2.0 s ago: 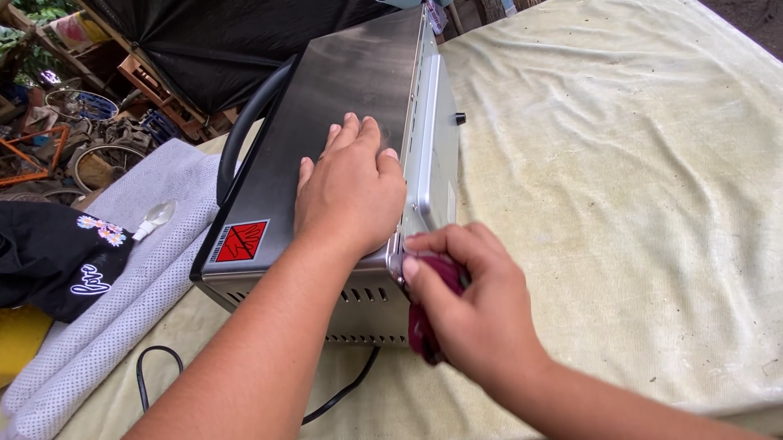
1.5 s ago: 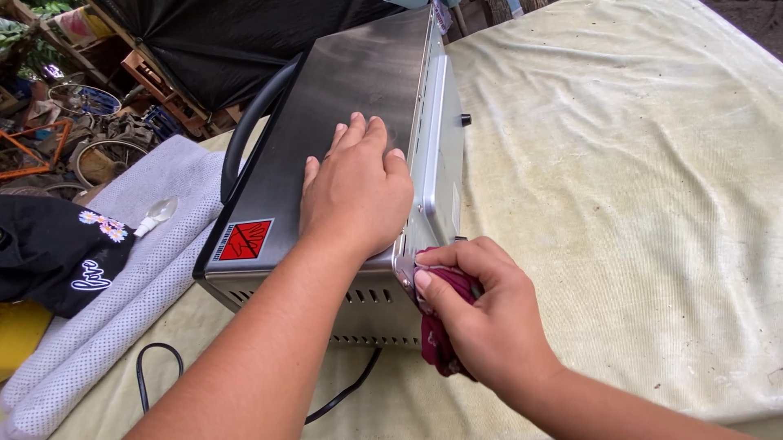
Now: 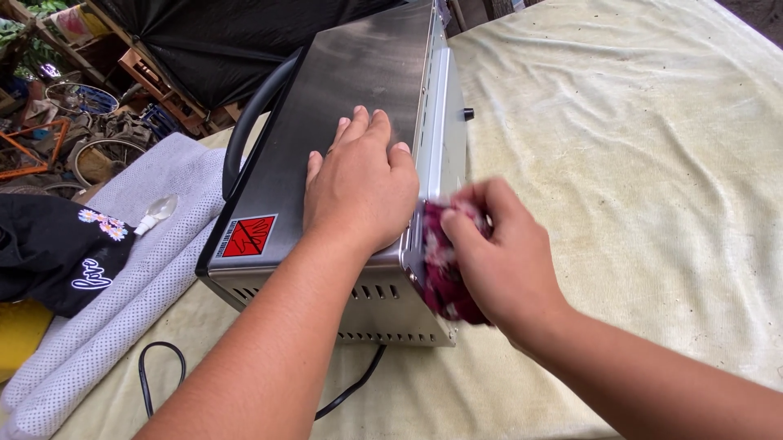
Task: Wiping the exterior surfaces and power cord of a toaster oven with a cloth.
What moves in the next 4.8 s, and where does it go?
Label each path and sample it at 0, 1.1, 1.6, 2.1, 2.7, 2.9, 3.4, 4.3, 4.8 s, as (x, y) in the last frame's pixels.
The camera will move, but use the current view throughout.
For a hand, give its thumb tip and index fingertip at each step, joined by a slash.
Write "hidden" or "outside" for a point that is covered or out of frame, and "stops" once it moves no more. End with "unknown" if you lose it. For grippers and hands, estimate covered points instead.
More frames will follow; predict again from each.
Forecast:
maroon floral cloth: (448, 265) (456, 285) (460, 308) (469, 318) (471, 325) (478, 317) (484, 314) (479, 316) (479, 319)
right hand: (454, 224)/(456, 223) (444, 235)/(446, 238) (438, 260)/(450, 259) (454, 273)/(458, 266) (448, 274)/(461, 274) (449, 279)/(456, 272) (456, 285)/(464, 272) (464, 282)/(466, 265) (462, 282)/(464, 266)

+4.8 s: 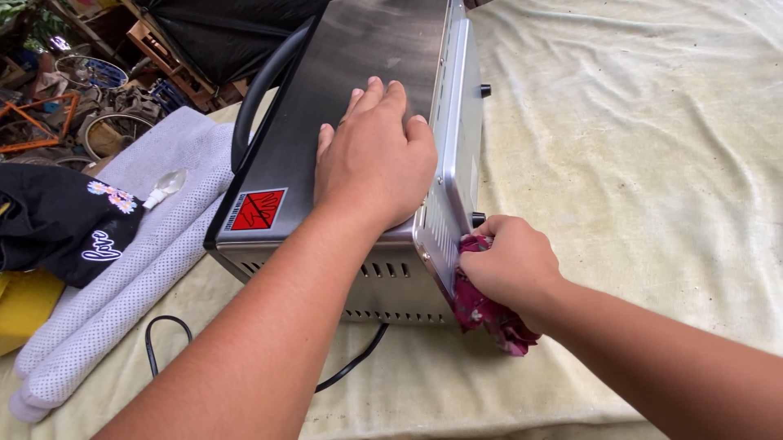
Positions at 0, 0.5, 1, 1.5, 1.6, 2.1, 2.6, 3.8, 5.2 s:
maroon floral cloth: (488, 301) (454, 136) (458, 158) (450, 129) (449, 131) (452, 131) (436, 230) (417, 85) (356, 70)
left hand: (409, 123)/(388, 85) (408, 121)/(386, 83) (410, 115)/(389, 80) (421, 71)/(397, 73) (426, 75)/(401, 66) (444, 83)/(425, 71) (412, 116)/(415, 72) (333, 106)/(338, 61) (253, 103)/(249, 84)
right hand: (473, 262)/(475, 247) (460, 79)/(457, 65) (445, 151)/(473, 126) (435, 90)/(446, 89) (429, 93)/(439, 89) (427, 94)/(429, 98) (432, 189)/(444, 182) (406, 78)/(405, 54) (314, 84)/(317, 62)

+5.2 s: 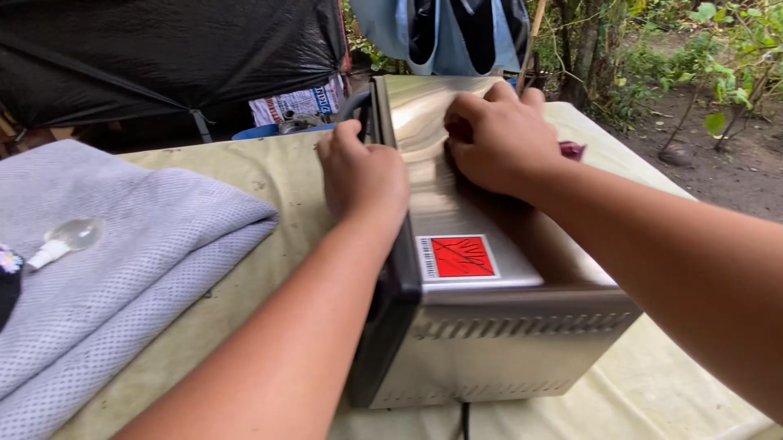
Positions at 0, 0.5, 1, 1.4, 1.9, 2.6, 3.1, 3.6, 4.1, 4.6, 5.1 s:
maroon floral cloth: (514, 144) (485, 202) (463, 202) (512, 115) (523, 286) (464, 183) (434, 127) (437, 119) (461, 134) (494, 190) (514, 274)
left hand: (366, 145)/(351, 125) (355, 145)/(370, 133) (411, 134)/(418, 135) (522, 27)/(460, 76) (462, 226)/(435, 166) (424, 147)/(404, 114) (403, 90)/(390, 74) (403, 91)/(393, 72) (427, 105)/(414, 82) (464, 155)/(447, 117) (470, 220)/(457, 183)
right hand: (457, 145)/(458, 127) (383, 199)/(373, 170) (463, 143)/(447, 128) (593, 11)/outside (475, 210)/(455, 178) (435, 147)/(427, 123) (406, 80)/(408, 73) (407, 82)/(401, 78) (430, 88)/(426, 82) (468, 135)/(467, 122) (480, 198)/(486, 183)

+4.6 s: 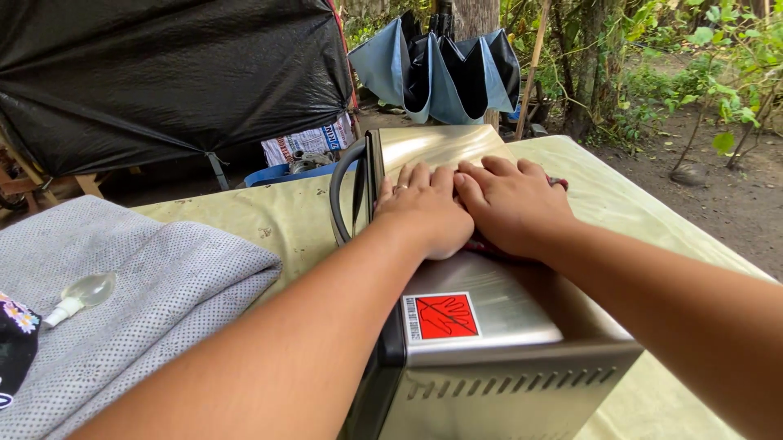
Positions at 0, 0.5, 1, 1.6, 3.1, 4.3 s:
maroon floral cloth: (492, 232) (514, 324) (341, 296) (345, 240) (593, 253) (680, 266)
silver and black toaster oven: (475, 287) (475, 287) (475, 287) (468, 289) (495, 253) (499, 243)
left hand: (460, 201)/(442, 164) (466, 273)/(453, 234) (308, 302)/(313, 267) (307, 198)/(349, 195) (573, 226)/(594, 212) (679, 260)/(680, 251)
right hand: (463, 182)/(462, 167) (476, 249)/(482, 231) (372, 317)/(369, 259) (556, 272)/(660, 276) (595, 121)/(591, 103) (574, 103)/(570, 79)

